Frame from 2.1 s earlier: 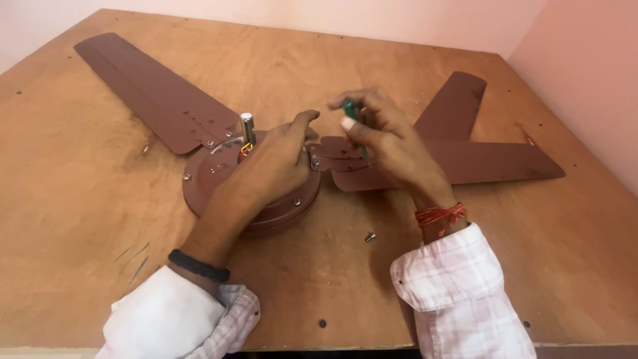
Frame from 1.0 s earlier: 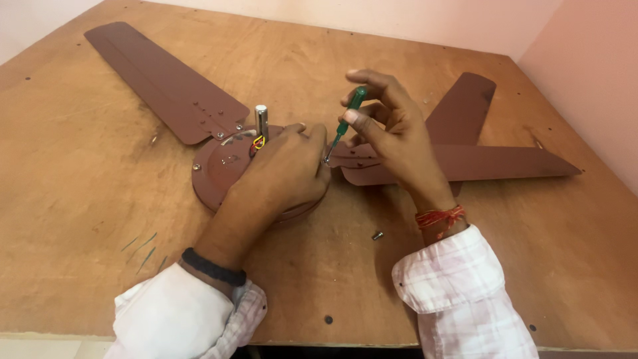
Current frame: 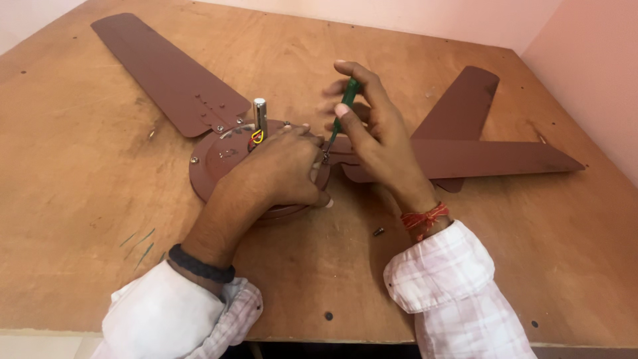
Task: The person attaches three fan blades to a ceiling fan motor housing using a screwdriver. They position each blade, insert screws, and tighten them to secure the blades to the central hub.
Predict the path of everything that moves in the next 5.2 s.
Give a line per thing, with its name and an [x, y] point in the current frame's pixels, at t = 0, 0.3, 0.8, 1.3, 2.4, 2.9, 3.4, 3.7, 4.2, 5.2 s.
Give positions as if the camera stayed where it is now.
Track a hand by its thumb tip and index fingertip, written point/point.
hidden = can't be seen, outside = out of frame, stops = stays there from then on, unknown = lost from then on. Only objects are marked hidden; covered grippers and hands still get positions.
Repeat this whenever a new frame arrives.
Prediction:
left hand: [325, 208]/[307, 179] [327, 205]/[309, 180] [324, 205]/[307, 180] [329, 203]/[311, 171] [329, 203]/[310, 176] [329, 201]/[313, 175] [327, 202]/[313, 170] [328, 202]/[314, 171] [282, 65]/[261, 71] [298, 87]/[278, 117]
right hand: [335, 109]/[337, 64] [333, 106]/[340, 55] [330, 117]/[333, 72] [339, 113]/[340, 61] [334, 121]/[345, 76] [325, 123]/[334, 62] [336, 116]/[340, 70] [328, 126]/[334, 74] [343, 123]/[339, 89] [332, 129]/[338, 72]

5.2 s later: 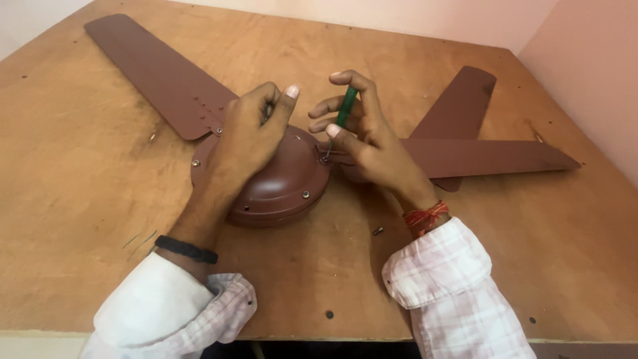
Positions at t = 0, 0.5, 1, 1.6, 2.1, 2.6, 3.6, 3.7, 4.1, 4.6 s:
right hand: [328, 129]/[333, 72] [331, 134]/[325, 98] [329, 126]/[336, 83] [331, 124]/[334, 87] [336, 129]/[342, 96] [328, 129]/[331, 93] [329, 131]/[324, 90] [327, 130]/[328, 91] [325, 127]/[330, 83] [334, 132]/[338, 93]

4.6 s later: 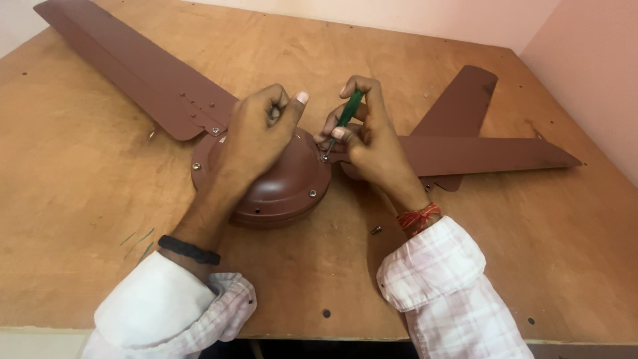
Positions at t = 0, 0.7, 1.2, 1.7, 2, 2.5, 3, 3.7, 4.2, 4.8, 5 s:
brown fan blade: [453, 156] [453, 156] [453, 156] [457, 152] [450, 153] [448, 153] [449, 151] [447, 148] [443, 152] [437, 152] [441, 149]
left hand: [303, 96]/[284, 121] [304, 96]/[283, 123] [304, 97]/[281, 124] [302, 94]/[283, 119] [303, 96]/[284, 121] [304, 100]/[281, 124] [304, 98]/[281, 123] [305, 90]/[280, 122] [293, 82]/[284, 111] stops
right hand: [338, 132]/[342, 93] [335, 131]/[338, 94] [338, 128]/[340, 83] [325, 125]/[335, 80] [337, 129]/[337, 96] [341, 125]/[346, 100] [324, 118]/[346, 103] [339, 140]/[342, 141] [347, 148]/[348, 147] [329, 142]/[349, 136] [331, 142]/[354, 146]

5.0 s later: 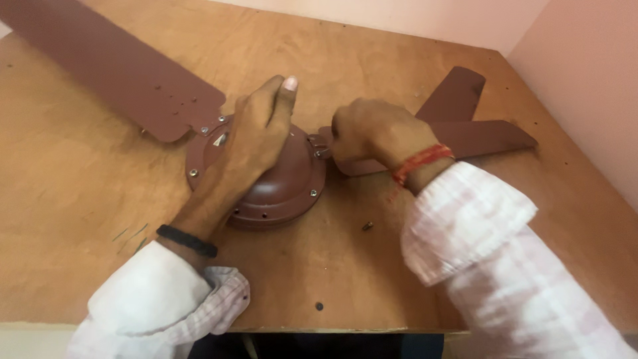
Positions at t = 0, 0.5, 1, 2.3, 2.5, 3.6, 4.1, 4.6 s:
green screwdriver: hidden hidden hidden hidden hidden [339, 106] [349, 111] [351, 115]
brown fan blade: [435, 142] [447, 142] [436, 148] [432, 148] [432, 138] [451, 151] [466, 175] [463, 168]
left hand: [290, 79]/[282, 106] [291, 77]/[280, 108] [294, 79]/[282, 106] [297, 84]/[284, 112] [289, 80]/[277, 112] [289, 82]/[272, 117] stops
right hand: [325, 136]/[348, 141] [346, 138]/[331, 134] [349, 147]/[345, 146] [333, 148]/[354, 150] [339, 141]/[333, 123] [350, 98]/[374, 62] [376, 77]/[365, 79] [356, 88]/[354, 80]

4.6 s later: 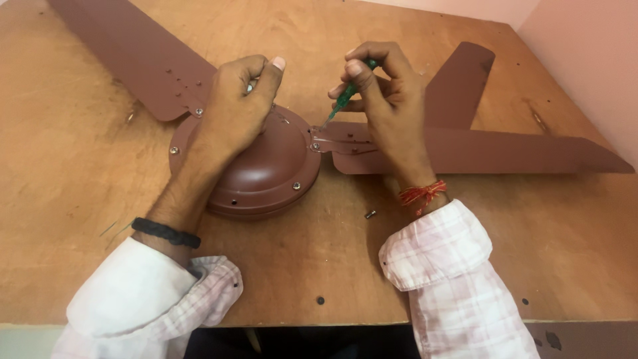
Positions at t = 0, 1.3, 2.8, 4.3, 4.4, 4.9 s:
green screwdriver: [347, 95] [329, 91] [323, 100] [348, 110] [346, 110] [343, 113]
brown fan blade: [467, 152] [447, 128] [442, 137] [441, 128] [437, 126] [434, 126]
left hand: [279, 59]/[264, 99] [283, 60]/[266, 97] [285, 61]/[270, 96] [288, 70]/[264, 104] stops
right hand: [353, 64]/[351, 56] [313, 85]/[322, 43] [323, 94]/[314, 67] [341, 168]/[325, 118] [343, 171]/[322, 119] [342, 172]/[320, 123]

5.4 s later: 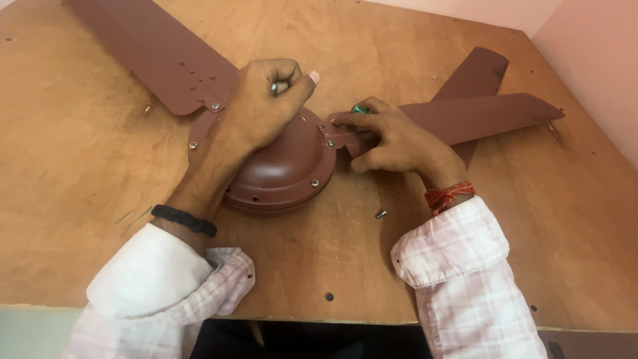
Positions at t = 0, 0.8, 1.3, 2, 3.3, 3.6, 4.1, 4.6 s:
green screwdriver: [358, 110] [357, 94] [346, 96] [348, 93] [347, 96] [349, 95] [346, 99] [345, 102]
brown fan blade: [447, 122] [452, 119] [449, 117] [441, 106] [439, 109] [439, 108] [434, 115] [432, 115]
right hand: [356, 169]/[333, 122] [344, 98]/[366, 56] [331, 105]/[334, 49] [338, 97]/[345, 65] [337, 107]/[342, 60] [337, 109]/[344, 55] [344, 102]/[343, 72] [346, 106]/[337, 73]

